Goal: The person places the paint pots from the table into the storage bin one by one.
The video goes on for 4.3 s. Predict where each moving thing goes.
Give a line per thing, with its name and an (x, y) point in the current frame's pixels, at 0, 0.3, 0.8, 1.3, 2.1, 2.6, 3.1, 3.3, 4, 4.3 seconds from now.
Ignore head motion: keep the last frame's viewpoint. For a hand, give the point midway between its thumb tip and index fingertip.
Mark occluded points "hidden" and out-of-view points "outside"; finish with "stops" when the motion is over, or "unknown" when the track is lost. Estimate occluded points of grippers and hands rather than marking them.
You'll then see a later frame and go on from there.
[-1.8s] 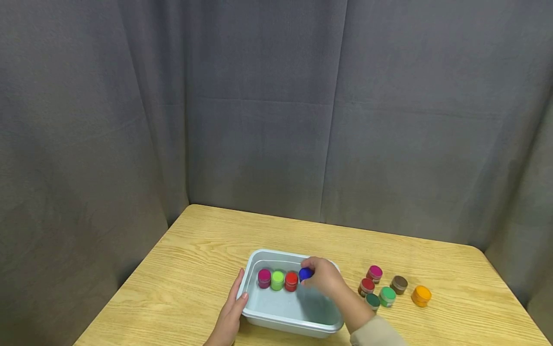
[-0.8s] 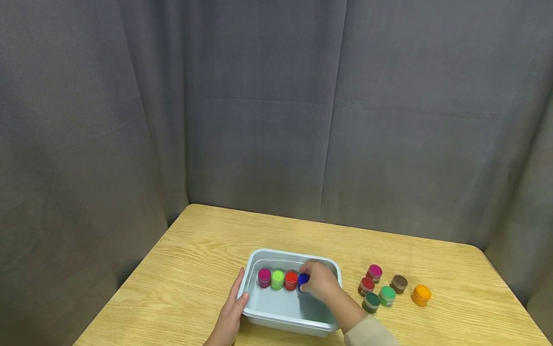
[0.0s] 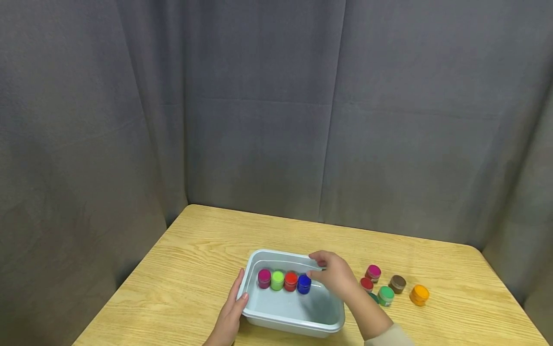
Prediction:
orange paint pot: (419, 295) (419, 295) (419, 295) (419, 295) (419, 295) (420, 294) (420, 293) (420, 293) (412, 276) (397, 267)
right hand: (308, 260) (323, 255) (361, 254) (392, 258) (410, 273) (410, 279) (409, 280) (410, 279) (402, 263) (388, 256)

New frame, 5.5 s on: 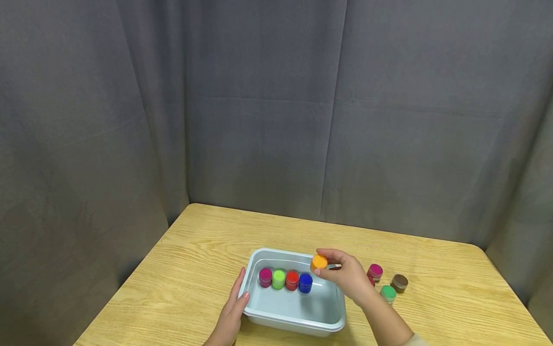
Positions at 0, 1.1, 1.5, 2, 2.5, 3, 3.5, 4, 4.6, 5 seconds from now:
orange paint pot: (319, 263) (274, 278) (267, 283) (265, 286) (261, 289) stops
right hand: (314, 257) (272, 272) (266, 277) (263, 281) (262, 281) (264, 277) (280, 267) (306, 263) (339, 264) (360, 265)

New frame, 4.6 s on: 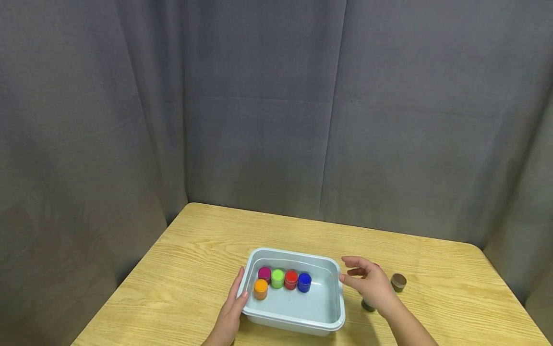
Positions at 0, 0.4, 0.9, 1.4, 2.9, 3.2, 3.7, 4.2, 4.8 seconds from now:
mint green paint pot: (386, 294) (386, 294) (386, 294) (386, 294) (388, 288) (385, 279) (364, 269) (341, 263) (311, 265)
right hand: (337, 263) (359, 265) (377, 273) (381, 279) (381, 277) (378, 270) (359, 260) (337, 255) (308, 259)

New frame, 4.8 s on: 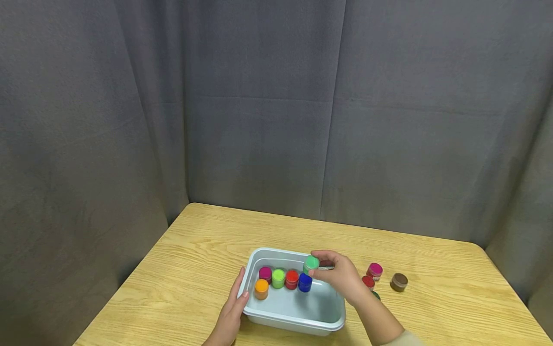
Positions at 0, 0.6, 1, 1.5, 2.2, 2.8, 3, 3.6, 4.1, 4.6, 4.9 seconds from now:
mint green paint pot: (311, 265) (287, 275) (279, 282) (275, 286) stops
right hand: (309, 258) (286, 268) (278, 276) (275, 281) (275, 283) (277, 276) (283, 271) (313, 260) (340, 259) (360, 269) (366, 276)

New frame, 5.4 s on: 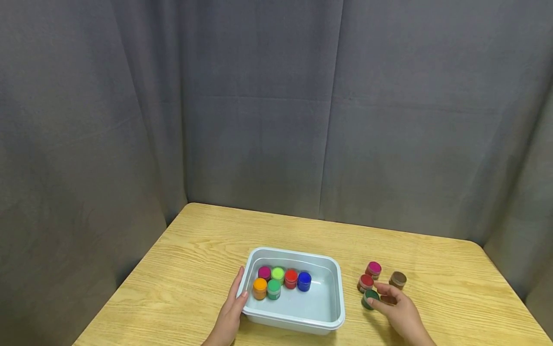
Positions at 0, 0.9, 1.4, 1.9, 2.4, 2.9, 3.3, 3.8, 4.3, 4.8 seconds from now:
dark green paint pot: (370, 300) (370, 300) (373, 296) (373, 287) (363, 276) (343, 269) (324, 266) (303, 273) (294, 280) (290, 286)
right hand: (365, 284) (363, 289) (366, 285) (366, 277) (356, 266) (338, 261) (320, 259) (301, 265) (291, 272) (287, 280)

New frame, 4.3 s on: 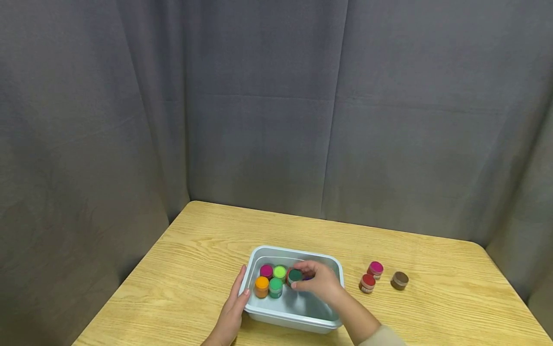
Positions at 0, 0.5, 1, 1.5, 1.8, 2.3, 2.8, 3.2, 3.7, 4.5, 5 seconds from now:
dark green paint pot: (296, 279) (292, 285) (290, 288) stops
right hand: (293, 271) (289, 279) (288, 282) (288, 283) (288, 283) (291, 275) (306, 265) (324, 256) (346, 256) (361, 268) (361, 272)

